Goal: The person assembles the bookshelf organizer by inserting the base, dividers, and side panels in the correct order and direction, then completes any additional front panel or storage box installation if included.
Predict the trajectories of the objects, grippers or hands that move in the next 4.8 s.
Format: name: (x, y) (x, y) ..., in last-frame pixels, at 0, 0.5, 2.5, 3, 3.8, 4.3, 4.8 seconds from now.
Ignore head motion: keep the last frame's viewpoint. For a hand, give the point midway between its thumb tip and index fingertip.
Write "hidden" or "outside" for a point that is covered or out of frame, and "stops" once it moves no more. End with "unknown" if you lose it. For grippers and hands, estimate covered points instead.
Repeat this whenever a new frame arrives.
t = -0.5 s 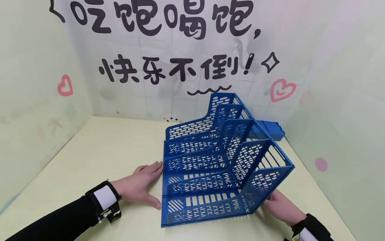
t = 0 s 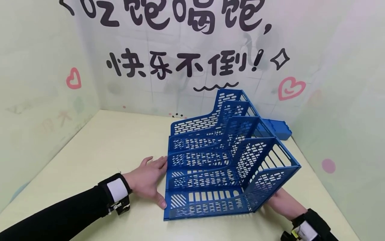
blue mesh file organizer rack: (226, 163) (225, 165) (222, 166) (227, 166) (203, 165) (198, 165) (205, 167)
left hand: (164, 181) (162, 181) (163, 176) (151, 168) (147, 136) (143, 124) (154, 103)

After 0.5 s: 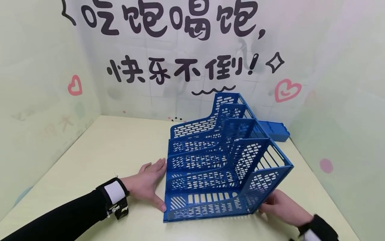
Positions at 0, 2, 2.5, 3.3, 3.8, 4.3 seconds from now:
blue mesh file organizer rack: (224, 166) (220, 167) (225, 166) (202, 165) (197, 167) (204, 168)
left hand: (162, 183) (163, 178) (151, 170) (147, 139) (142, 127) (154, 107)
right hand: (249, 202) (253, 136) (270, 154) (224, 217) (254, 172) (266, 115)

